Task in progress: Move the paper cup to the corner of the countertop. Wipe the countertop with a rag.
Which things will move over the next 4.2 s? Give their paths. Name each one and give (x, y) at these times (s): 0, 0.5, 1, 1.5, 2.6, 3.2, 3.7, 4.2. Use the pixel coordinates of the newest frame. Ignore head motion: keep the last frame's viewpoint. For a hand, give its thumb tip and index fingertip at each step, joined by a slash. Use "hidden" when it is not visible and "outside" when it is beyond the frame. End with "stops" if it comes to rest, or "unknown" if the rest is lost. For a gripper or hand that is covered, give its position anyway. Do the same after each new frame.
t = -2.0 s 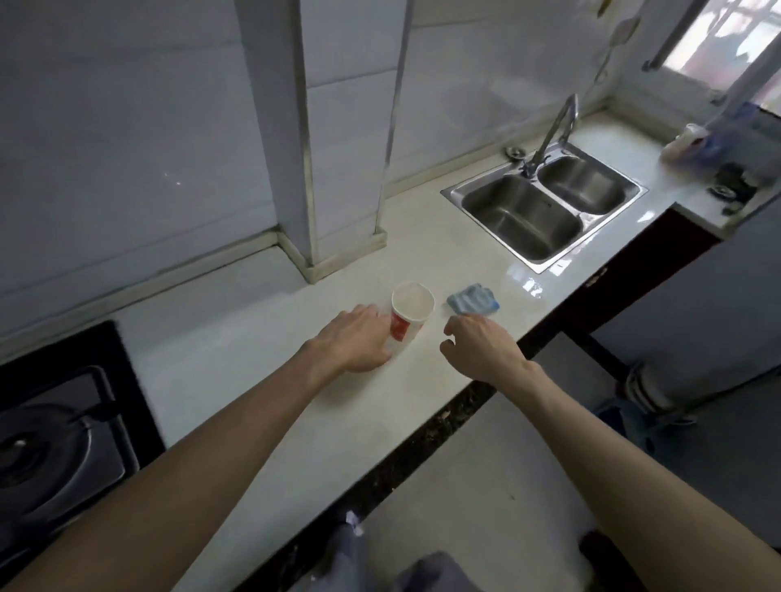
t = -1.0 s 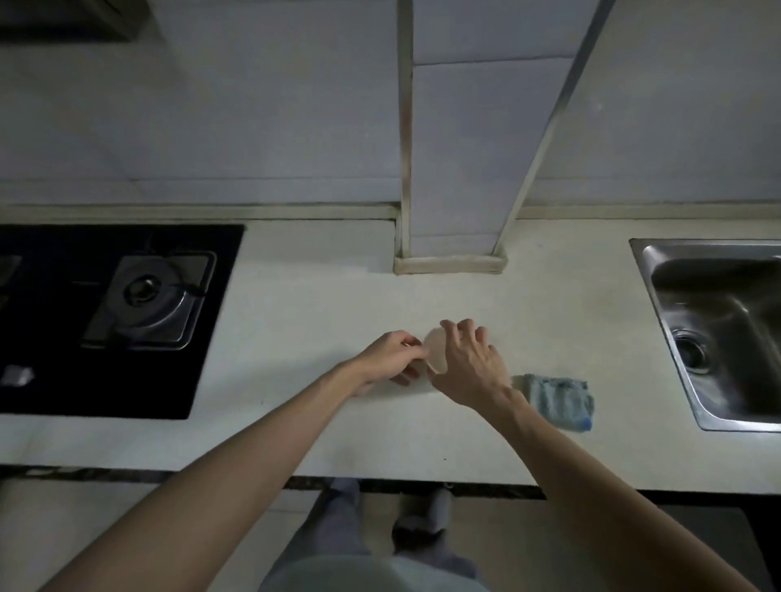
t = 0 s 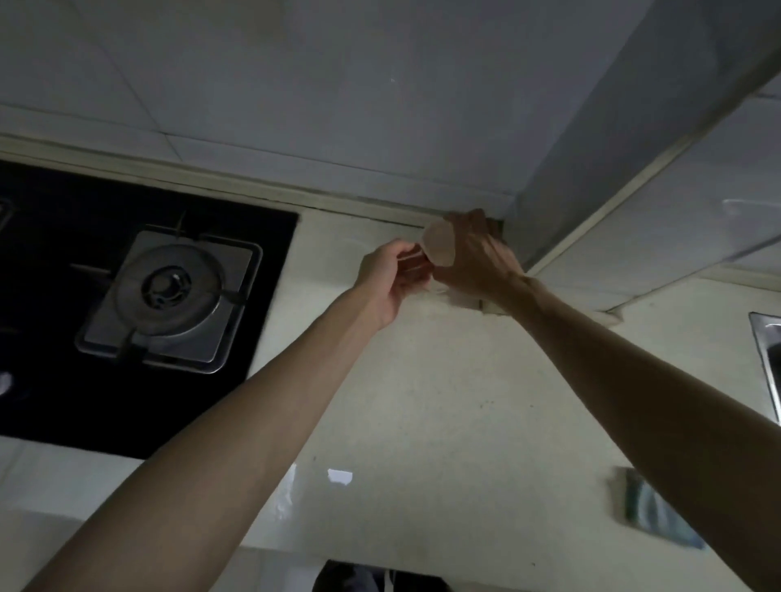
white paper cup with red logo: (438, 248) (435, 226) (445, 233) (449, 243) stops
blue-grey folded rag: (657, 513) (657, 513) (657, 513) (657, 513) (673, 510) (698, 552) outside outside
left hand: (412, 252)/(423, 256) (410, 229)/(423, 229) (422, 236)/(425, 247) (519, 397)/(504, 400) outside/(621, 591) outside outside outside/(727, 559)
right hand: (433, 270)/(449, 213) (424, 233)/(445, 190) (468, 243)/(474, 195) (602, 399)/(595, 368) (674, 581)/(677, 507) outside/(694, 566) outside outside/(778, 572)

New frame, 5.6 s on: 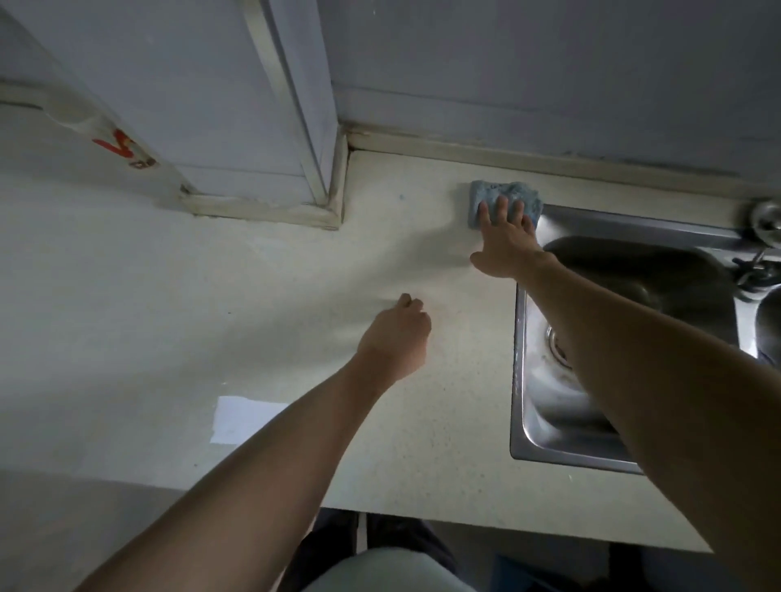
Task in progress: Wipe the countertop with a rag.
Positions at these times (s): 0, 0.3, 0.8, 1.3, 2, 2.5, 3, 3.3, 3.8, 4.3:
blue-grey folded rag: (505, 204) (507, 183) (447, 179) (410, 185) (396, 172) (377, 204) (498, 235) (449, 227) (397, 254) (455, 293)
left hand: (413, 330)/(415, 328) (415, 331)/(417, 325) (417, 327)/(416, 317) (411, 335)/(416, 320) (412, 321)/(420, 304) (401, 333)/(413, 320) (402, 342)/(413, 320) (378, 372)/(384, 351) (362, 398)/(368, 377) (328, 459)/(341, 424)
right hand: (474, 256)/(483, 199) (472, 231)/(486, 177) (413, 225)/(427, 170) (406, 240)/(390, 185) (365, 222)/(372, 164) (373, 264)/(356, 208) (460, 282)/(477, 224) (401, 271)/(425, 216) (390, 317)/(377, 259) (412, 335)/(434, 280)

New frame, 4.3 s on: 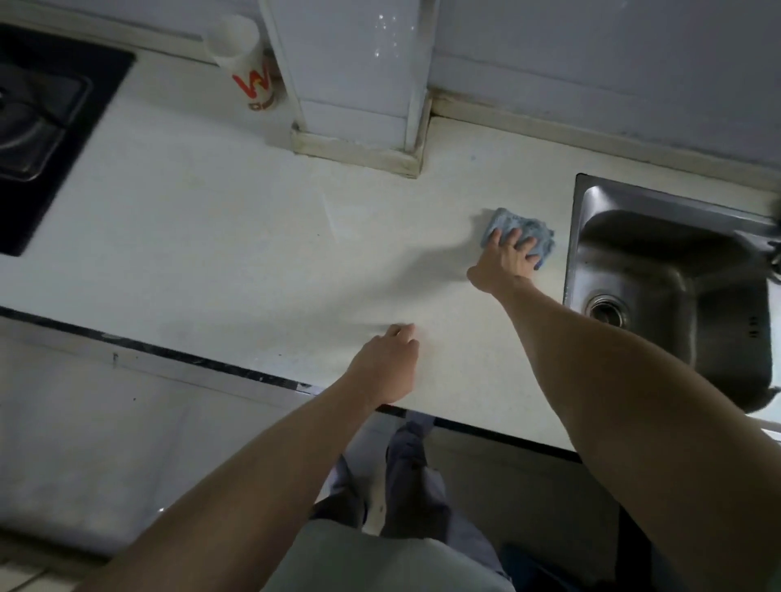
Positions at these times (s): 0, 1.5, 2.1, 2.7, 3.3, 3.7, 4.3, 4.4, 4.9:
blue-grey folded rag: (519, 237) (463, 391) (393, 382) (381, 302) (393, 190) (353, 176) (337, 189) (357, 203) (268, 239)
left hand: (400, 358)/(409, 337) (352, 421)/(362, 394) (307, 408)/(313, 386) (310, 373)/(315, 362) (306, 298)/(310, 292) (290, 275)/(296, 263) (268, 300)/(279, 293) (262, 309)/(276, 298) (207, 355)/(219, 345)
right hand: (475, 271)/(499, 227) (460, 447)/(449, 386) (360, 429)/(374, 375) (358, 350)/(364, 298) (369, 232)/(377, 187) (325, 215)/(336, 171) (322, 239)/(319, 190) (339, 252)/(343, 202) (259, 288)/(256, 242)

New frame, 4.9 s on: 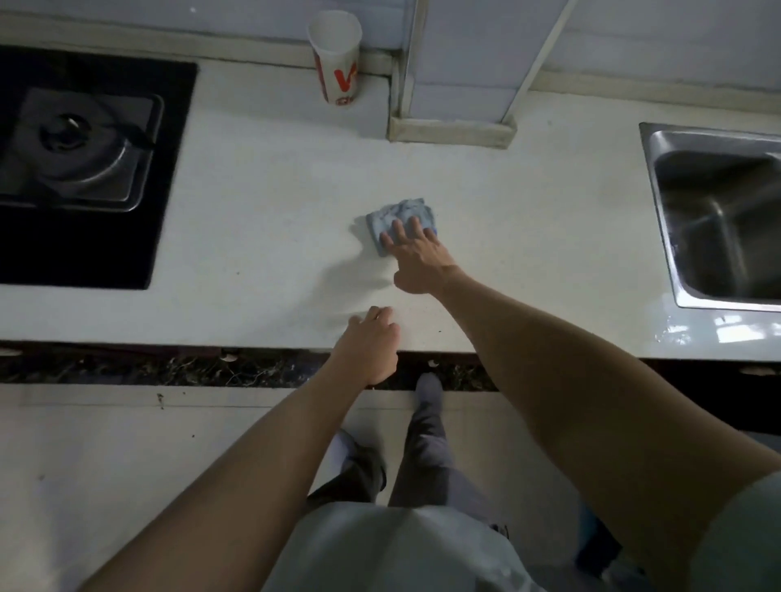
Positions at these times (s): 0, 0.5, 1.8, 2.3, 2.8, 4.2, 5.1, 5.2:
blue-grey folded rag: (402, 226) (511, 288) (409, 226) (358, 152) (352, 116) (247, 307) (324, 158) (331, 141)
left hand: (383, 344)/(384, 334) (383, 357)/(387, 335) (322, 304)/(322, 296) (315, 262)/(312, 242) (306, 253)/(311, 238) (167, 323)/(185, 310) (236, 225)/(248, 205) (239, 218)/(249, 191)
right hand: (402, 275)/(385, 232) (501, 330)/(494, 282) (394, 270)/(393, 224) (349, 195)/(340, 154) (344, 157)/(336, 116) (210, 348)/(234, 298) (299, 197)/(310, 153) (307, 175)/(316, 137)

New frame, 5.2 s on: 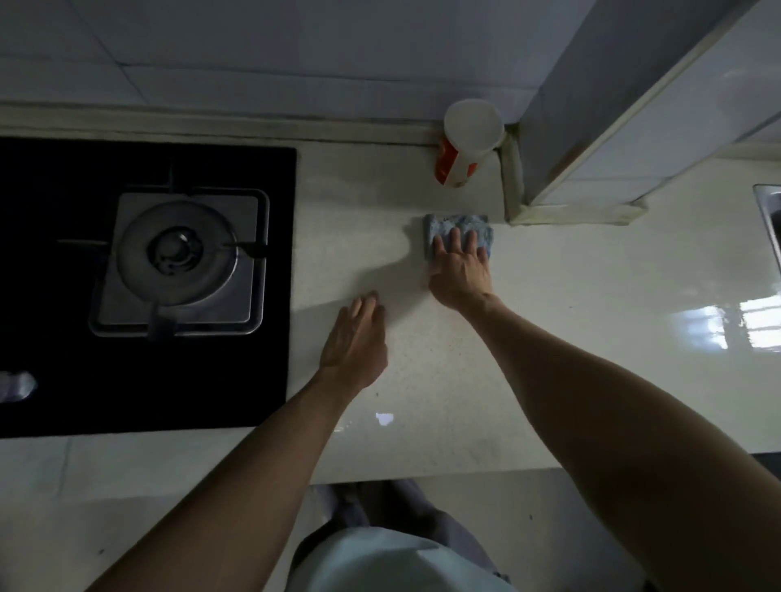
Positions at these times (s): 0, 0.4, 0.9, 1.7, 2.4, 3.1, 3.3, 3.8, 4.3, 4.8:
blue-grey folded rag: (459, 236) (389, 208) (403, 234) (359, 197) (330, 159) (387, 165) (389, 164) (329, 257) (321, 408) (344, 465)
left hand: (376, 335)/(378, 299) (372, 327)/(381, 303) (374, 323)/(383, 290) (365, 327)/(380, 297) (369, 326)/(381, 295) (370, 325)/(380, 290) (374, 330)/(379, 290) (339, 403)/(343, 377) (284, 538)/(288, 513) (315, 531)/(313, 494)
right hand: (433, 273)/(438, 228) (376, 256)/(366, 209) (401, 278)/(387, 232) (377, 235)/(348, 201) (321, 210)/(308, 156) (394, 211)/(372, 164) (378, 217)/(376, 177) (334, 314)/(308, 267) (330, 467)/(300, 414) (361, 516)/(326, 469)

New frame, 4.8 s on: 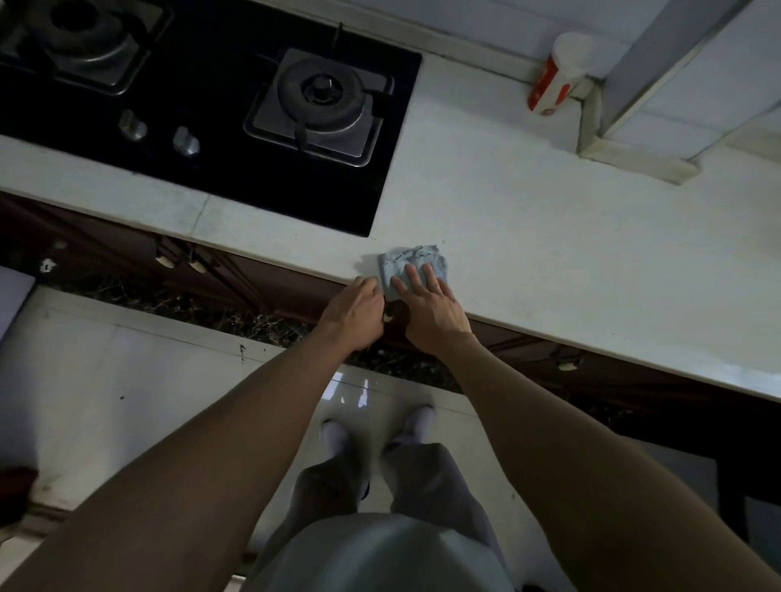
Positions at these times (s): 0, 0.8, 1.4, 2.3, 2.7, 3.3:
blue-grey folded rag: (412, 270) (693, 337) (644, 279) (481, 205) (642, 202) (773, 278)
left hand: (380, 307)/(382, 287) (549, 328)/(547, 318) (546, 328)/(547, 314) (539, 290)/(536, 281) (612, 290)/(608, 278) (671, 313)/(660, 308)
right hand: (414, 316)/(397, 271) (668, 376)/(677, 330) (609, 314)/(620, 271) (490, 230)/(465, 213) (644, 230)/(626, 201) (747, 305)/(757, 269)

